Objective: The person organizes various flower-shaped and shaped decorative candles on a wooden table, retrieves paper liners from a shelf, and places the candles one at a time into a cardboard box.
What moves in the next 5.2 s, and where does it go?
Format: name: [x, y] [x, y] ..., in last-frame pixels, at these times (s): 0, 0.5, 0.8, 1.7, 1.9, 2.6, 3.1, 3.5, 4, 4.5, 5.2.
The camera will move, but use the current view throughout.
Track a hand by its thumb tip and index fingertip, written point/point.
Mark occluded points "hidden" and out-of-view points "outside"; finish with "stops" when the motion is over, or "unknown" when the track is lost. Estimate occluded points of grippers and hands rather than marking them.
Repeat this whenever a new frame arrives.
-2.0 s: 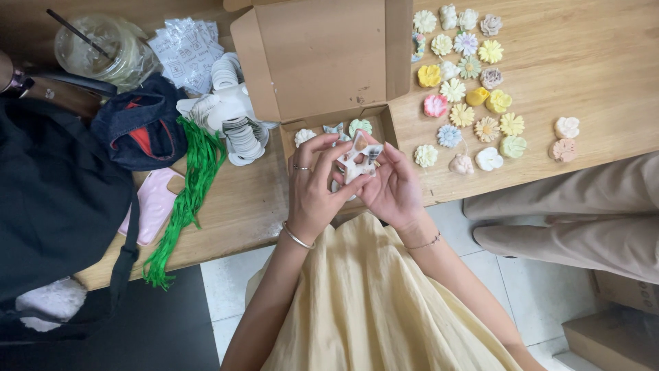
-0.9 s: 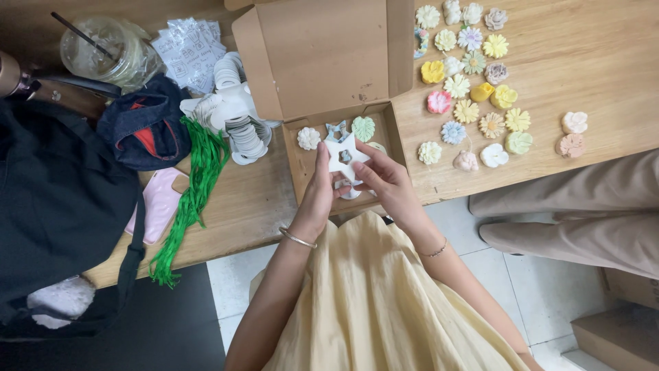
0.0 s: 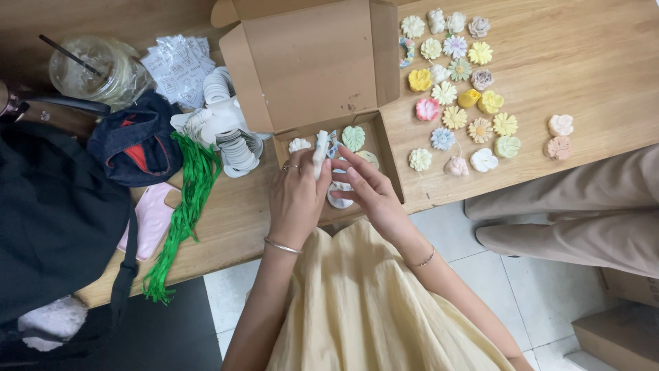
white star candle with shell decorations: [321, 153] [350, 166] [352, 168] [358, 174] [359, 175] [376, 175] [444, 152] [425, 126] [420, 124] [421, 123] [412, 131]
left hand: [329, 166]/[319, 150] [360, 189]/[329, 141] [360, 190]/[334, 153] [366, 196]/[343, 158] [366, 197]/[344, 157] [374, 194]/[352, 153] [349, 197]/[341, 172] [344, 202]/[336, 184] [333, 205]/[326, 190] [333, 206]/[326, 193] [358, 182]/[338, 155]
right hand: [354, 170]/[340, 151] [380, 161]/[358, 142] [387, 157]/[359, 143] [385, 174]/[369, 150] [385, 175]/[371, 152] [390, 170]/[370, 156] [446, 157]/[439, 144] [425, 127]/[425, 123] [422, 124]/[423, 116] [428, 126]/[433, 114] [387, 178]/[384, 174]

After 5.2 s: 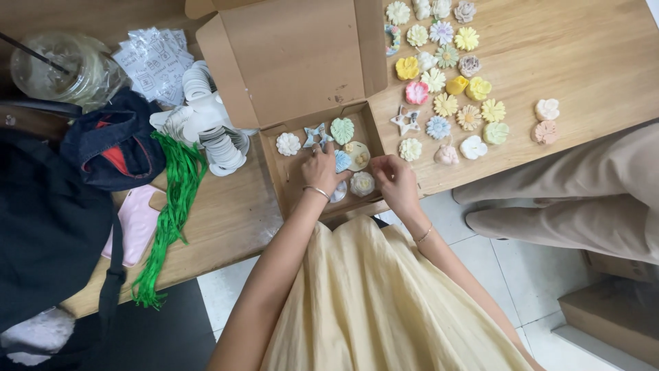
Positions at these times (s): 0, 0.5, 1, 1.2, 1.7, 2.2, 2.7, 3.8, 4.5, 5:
blue leaf-shaped candle: [341, 161] [347, 152] [352, 130] [352, 130] [345, 137] [359, 136] [366, 146] [353, 145] [344, 151] [344, 148]
left hand: [347, 173]/[327, 145] [351, 169]/[343, 131] [355, 154]/[333, 110] [353, 154]/[332, 109] [349, 146]/[328, 123] [336, 138]/[339, 124] [343, 149]/[351, 131] [293, 174]/[259, 132] [352, 181]/[340, 122] [354, 177]/[338, 122]
right hand: [377, 168]/[374, 164] [376, 147]/[361, 140] [380, 137]/[357, 122] [379, 140]/[360, 111] [374, 151]/[347, 131] [388, 141]/[348, 133] [392, 151]/[353, 137] [378, 157]/[366, 127] [358, 171]/[351, 138] [353, 172]/[347, 149]

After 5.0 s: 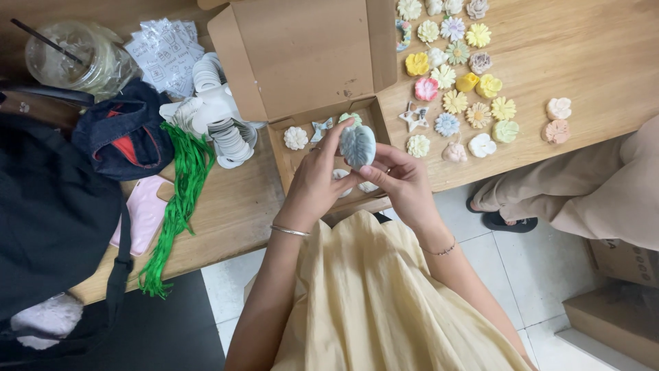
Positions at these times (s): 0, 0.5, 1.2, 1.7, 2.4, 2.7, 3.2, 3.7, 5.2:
blue leaf-shaped candle: [357, 145] [364, 144] [441, 178] [436, 171] [443, 159] [443, 159] [443, 159] [443, 159] hidden
green leaf-shaped candle: [348, 120] [348, 120] [348, 120] [348, 120] [348, 120] [354, 129] [363, 117] [370, 107] [340, 117]
left hand: [366, 175]/[352, 119] [372, 177]/[353, 132] [363, 207]/[349, 182] [360, 197]/[351, 179] [340, 134]/[348, 116] [345, 145]/[350, 118] [363, 137]/[355, 103] [376, 137]/[350, 80] [359, 144]/[318, 97]
right hand: [365, 170]/[359, 147] [369, 169]/[370, 145] [447, 185]/[443, 183] [439, 183]/[438, 177] [436, 177]/[433, 169] [435, 168]/[431, 160] [425, 163]/[421, 156] [412, 100]/[367, 97] [395, 112]/[383, 104]

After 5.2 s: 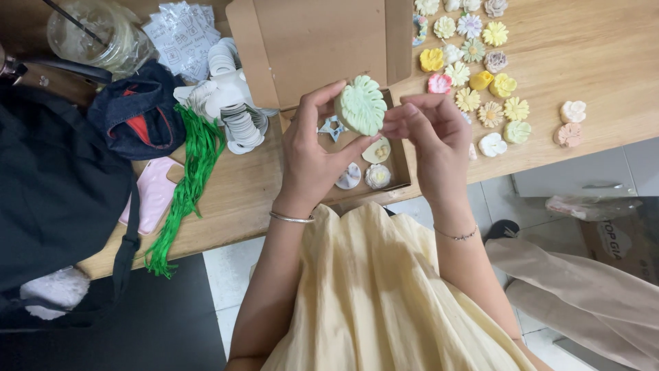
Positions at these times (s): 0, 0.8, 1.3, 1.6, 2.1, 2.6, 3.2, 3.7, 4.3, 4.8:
green leaf-shaped candle: [362, 105] [371, 103] [375, 103] [363, 99] [374, 112] [380, 122] [360, 113] [330, 98] [373, 111] [377, 122]
left hand: [377, 135]/[340, 85] [372, 129]/[358, 87] [374, 128]/[364, 87] [377, 130]/[339, 79] [383, 143]/[356, 89] [387, 153]/[370, 93] [372, 145]/[349, 89] [295, 103]/[345, 84] [384, 138]/[360, 79] [413, 154]/[352, 72]
right hand: [415, 106]/[403, 97] [386, 126]/[395, 120] [387, 126]/[396, 118] [408, 125]/[406, 113] [410, 112]/[396, 90] [394, 125]/[390, 108] [409, 128]/[386, 111] [410, 138]/[389, 123] [391, 141]/[392, 89] [440, 120]/[386, 104]

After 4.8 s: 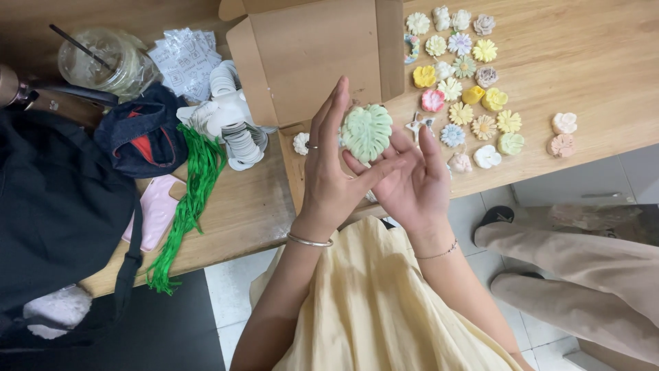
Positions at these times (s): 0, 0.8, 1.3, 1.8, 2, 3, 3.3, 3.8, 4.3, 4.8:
green leaf-shaped candle: [367, 132] [397, 155] [409, 155] [418, 167] [497, 124] [505, 79] [499, 65] stops
round cream candle with small yellow figures: [371, 159] [371, 159] [371, 159] [371, 159] [371, 159] [371, 159] [371, 159] [381, 140] [363, 148] [354, 138]
left hand: [403, 162]/[340, 86] [393, 165]/[397, 148] [405, 169]/[400, 139] [425, 203]/[412, 134] [409, 181]/[397, 135] [386, 168]/[381, 155] [373, 175]/[363, 163] [329, 200]/[313, 182] [335, 181]/[323, 162] [341, 149]/[341, 135]
right hand: [428, 128]/[375, 115] [437, 138]/[421, 135] [445, 145]/[422, 139] [434, 169]/[418, 155] [508, 127]/[500, 121] [514, 81]/[519, 79] [484, 89]/[488, 79] [367, 162]/[365, 133] [366, 155]/[365, 141] [348, 147]/[350, 127]

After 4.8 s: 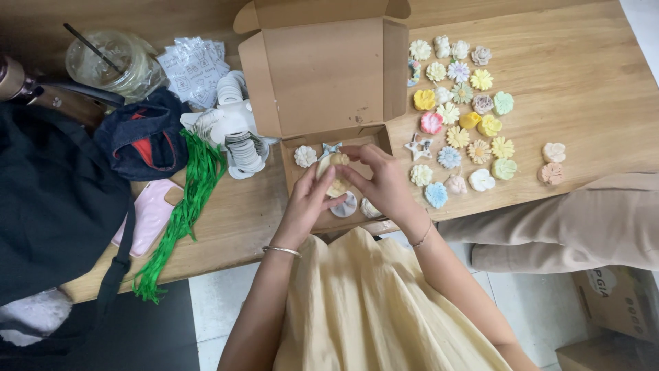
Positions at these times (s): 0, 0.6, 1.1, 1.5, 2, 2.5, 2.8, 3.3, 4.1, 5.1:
round cream candle with small yellow figures: [333, 174] [341, 156] [348, 155] [354, 156] [363, 156] [369, 158] [358, 156] [357, 157] [355, 150] [363, 154]
left hand: [334, 172]/[335, 157] [303, 151]/[337, 142] [318, 162]/[335, 142] [330, 170]/[340, 140] [361, 183]/[350, 148] [368, 183]/[360, 152] [349, 169]/[351, 150] [332, 166]/[330, 134] [336, 163]/[330, 132] [342, 168]/[354, 163]
right hand: [341, 170]/[343, 151] [373, 153]/[356, 133] [386, 143]/[364, 134] [383, 143]/[367, 137] [364, 157]/[353, 153] [368, 157]/[357, 146] [378, 148]/[362, 144] [392, 141]/[358, 129] [395, 143]/[356, 133] [395, 140]/[363, 145]

